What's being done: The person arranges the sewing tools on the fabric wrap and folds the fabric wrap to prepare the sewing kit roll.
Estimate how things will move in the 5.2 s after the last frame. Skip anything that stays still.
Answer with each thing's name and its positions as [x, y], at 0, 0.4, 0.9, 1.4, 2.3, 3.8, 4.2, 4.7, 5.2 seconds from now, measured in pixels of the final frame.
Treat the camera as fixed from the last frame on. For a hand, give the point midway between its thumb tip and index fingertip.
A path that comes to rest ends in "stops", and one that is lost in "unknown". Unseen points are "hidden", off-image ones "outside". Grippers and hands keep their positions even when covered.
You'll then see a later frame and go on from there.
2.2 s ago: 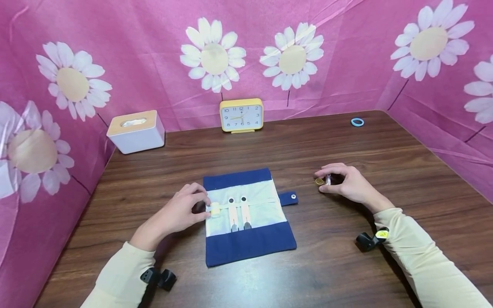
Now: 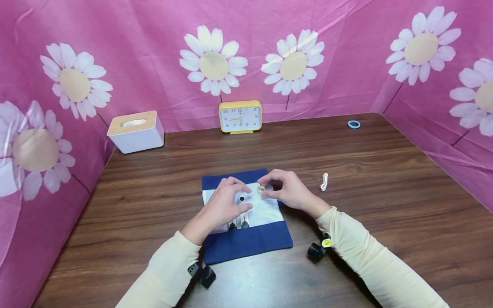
gold thimble ring: [262, 189] [258, 192] [258, 193] [257, 195] stops
right hand: [264, 190] [261, 194] [262, 195] [263, 195] [261, 196] [259, 197] [259, 200] stops

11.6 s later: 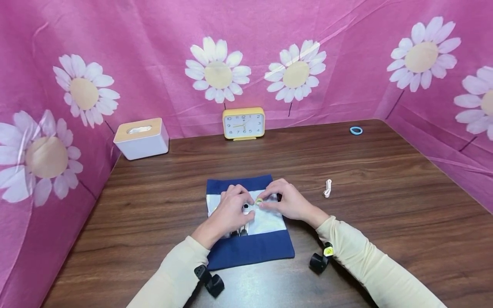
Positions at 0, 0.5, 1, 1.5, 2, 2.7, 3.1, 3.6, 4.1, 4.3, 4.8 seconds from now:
gold thimble ring: [260, 201] [271, 192] [277, 196] [276, 198] [275, 200] [274, 202] stops
left hand: [259, 211] [262, 212] [277, 211] [277, 212] [276, 212] [277, 210] [277, 208] [277, 207] [277, 207] [278, 209] [278, 212]
right hand: [264, 204] [275, 195] [281, 199] [281, 200] [280, 202] [280, 203] [279, 204] [279, 208] stops

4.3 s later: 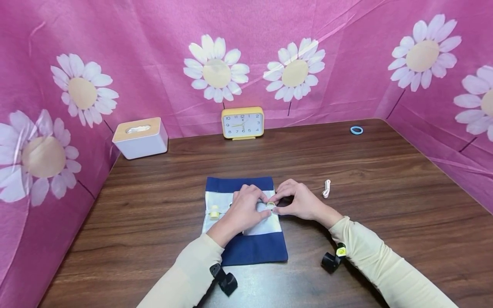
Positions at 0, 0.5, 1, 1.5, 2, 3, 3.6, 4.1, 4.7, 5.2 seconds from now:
right hand: [277, 207] [277, 210] [278, 211] [277, 213] stops

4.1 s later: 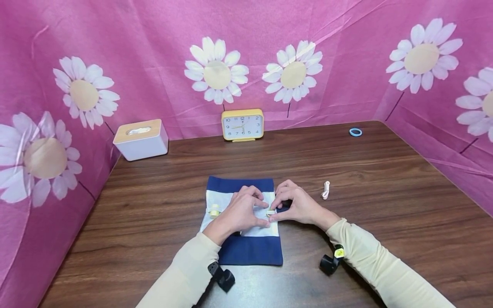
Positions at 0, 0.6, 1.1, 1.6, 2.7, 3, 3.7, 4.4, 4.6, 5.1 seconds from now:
gold thimble ring: [270, 213] [270, 213] [270, 213] [271, 211] [275, 206] [278, 203] stops
small white cord bundle: [326, 190] [326, 190] [326, 190] [326, 190] [326, 190] [326, 190] [326, 188] [320, 184] [304, 178] [272, 182]
navy and white fabric wrap: [240, 220] [240, 220] [241, 220] [241, 220] [247, 218] [251, 215] stops
left hand: [275, 217] [274, 217] [274, 218] [274, 217] [264, 213] [263, 211] [267, 207] stops
right hand: [276, 218] [276, 217] [275, 217] [275, 214] [279, 209] [290, 192] [332, 177] [325, 179] [310, 174] [280, 177]

